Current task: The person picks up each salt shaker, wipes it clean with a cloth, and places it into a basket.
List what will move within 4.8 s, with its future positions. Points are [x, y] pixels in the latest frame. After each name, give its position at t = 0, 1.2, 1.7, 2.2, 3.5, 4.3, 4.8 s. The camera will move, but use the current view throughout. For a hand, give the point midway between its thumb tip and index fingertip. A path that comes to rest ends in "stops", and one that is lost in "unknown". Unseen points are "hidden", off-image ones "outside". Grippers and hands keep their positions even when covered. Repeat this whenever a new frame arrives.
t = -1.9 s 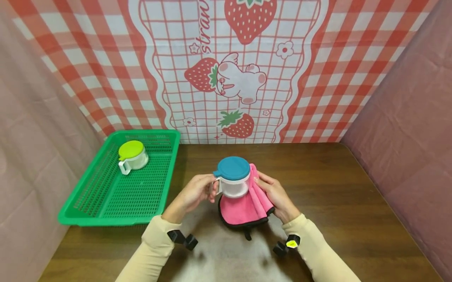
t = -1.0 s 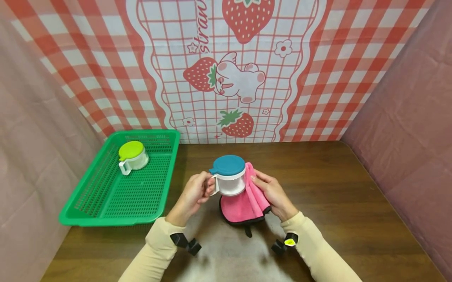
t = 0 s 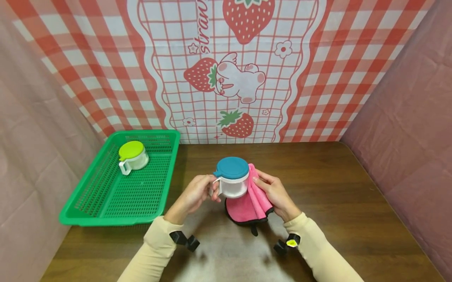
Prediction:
pink cloth with black trim: [251, 201] [256, 191] [256, 191] [259, 188] [256, 190] [252, 190] [252, 189]

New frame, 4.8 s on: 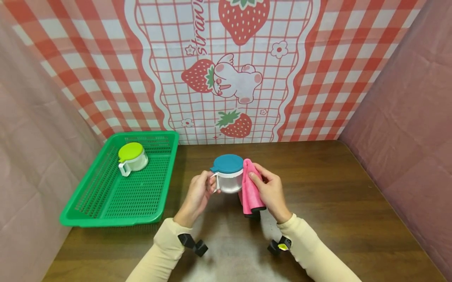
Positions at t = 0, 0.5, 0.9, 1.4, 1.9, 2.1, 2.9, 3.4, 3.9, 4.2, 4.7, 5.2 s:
salt shaker with blue lid: [229, 172] [228, 173] [229, 174] [228, 179] [232, 182] [232, 182] [230, 185] [230, 186] [231, 190] [233, 195] [235, 201] [240, 209]
pink cloth with black trim: [250, 188] [250, 188] [252, 190] [253, 191] [256, 192] [257, 191] [257, 195] [256, 195] [258, 195] [260, 198] [264, 201] [267, 205]
left hand: [216, 178] [216, 179] [215, 182] [212, 184] [215, 187] [216, 187] [211, 186] [211, 187] [210, 189] [212, 191] [213, 194] [216, 197]
right hand: [254, 168] [254, 168] [255, 168] [254, 169] [257, 169] [257, 169] [255, 172] [254, 172] [253, 173] [252, 175] [252, 178] [253, 184]

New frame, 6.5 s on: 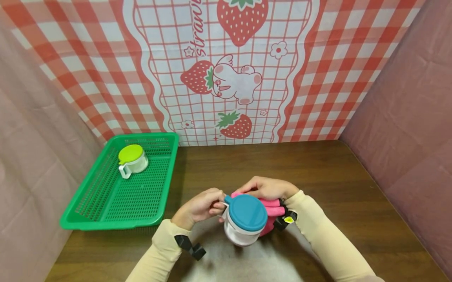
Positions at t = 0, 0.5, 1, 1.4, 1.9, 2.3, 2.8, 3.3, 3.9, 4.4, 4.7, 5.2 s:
salt shaker with blue lid: [245, 219] [245, 219] [246, 221] [246, 221] [245, 219] [242, 212] [238, 200] [237, 196] [234, 189] [233, 187] [233, 186] [235, 181]
pink cloth with black trim: [269, 209] [269, 208] [268, 207] [265, 205] [260, 198] [261, 196] [261, 192] [260, 190] stops
left hand: [223, 202] [223, 201] [224, 204] [225, 204] [223, 204] [221, 198] [217, 192] [215, 189] [212, 186] [212, 184] [212, 184] [215, 182]
right hand: [240, 197] [240, 196] [238, 198] [239, 195] [243, 190] [248, 182] [252, 173] [252, 170] [254, 167] [254, 167] [256, 166] [259, 164]

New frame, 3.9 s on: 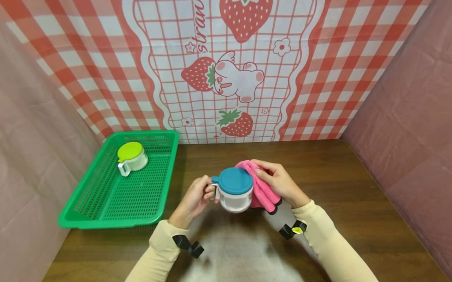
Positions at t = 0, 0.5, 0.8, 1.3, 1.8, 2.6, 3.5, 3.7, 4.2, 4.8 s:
salt shaker with blue lid: [235, 189] [235, 187] [234, 185] [236, 181] [236, 178] [233, 177] [232, 174] stops

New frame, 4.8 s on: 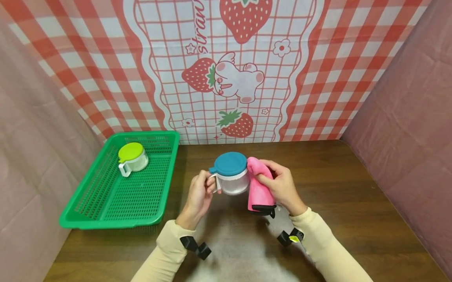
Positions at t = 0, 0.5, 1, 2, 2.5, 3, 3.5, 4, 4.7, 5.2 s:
salt shaker with blue lid: [231, 172] [230, 171] [228, 170] [228, 169] [223, 167] [224, 169] [225, 171] [225, 174] [227, 177] [228, 178]
pink cloth with black trim: [259, 186] [257, 190] [251, 194] [242, 196] [245, 194] [250, 192] [250, 191] [253, 188] [259, 177] [258, 175]
right hand: [259, 168] [257, 171] [249, 177] [237, 191] [243, 184] [250, 173] [251, 172] [252, 170] stops

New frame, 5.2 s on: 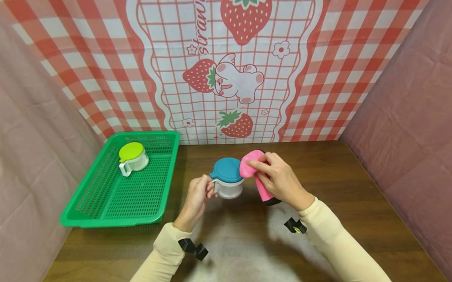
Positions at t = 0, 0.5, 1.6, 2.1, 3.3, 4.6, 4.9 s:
salt shaker with blue lid: [228, 177] [231, 178] [234, 182] [237, 184] [242, 192] [236, 186] [235, 186]
pink cloth with black trim: [258, 175] [257, 177] [254, 181] [252, 180] [257, 183] [259, 187] [259, 187]
left hand: [215, 184] [219, 184] [223, 187] [226, 189] [229, 194] [221, 188] [221, 187]
right hand: [255, 168] [254, 174] [249, 180] [246, 179] [250, 171] [253, 176] [251, 177]

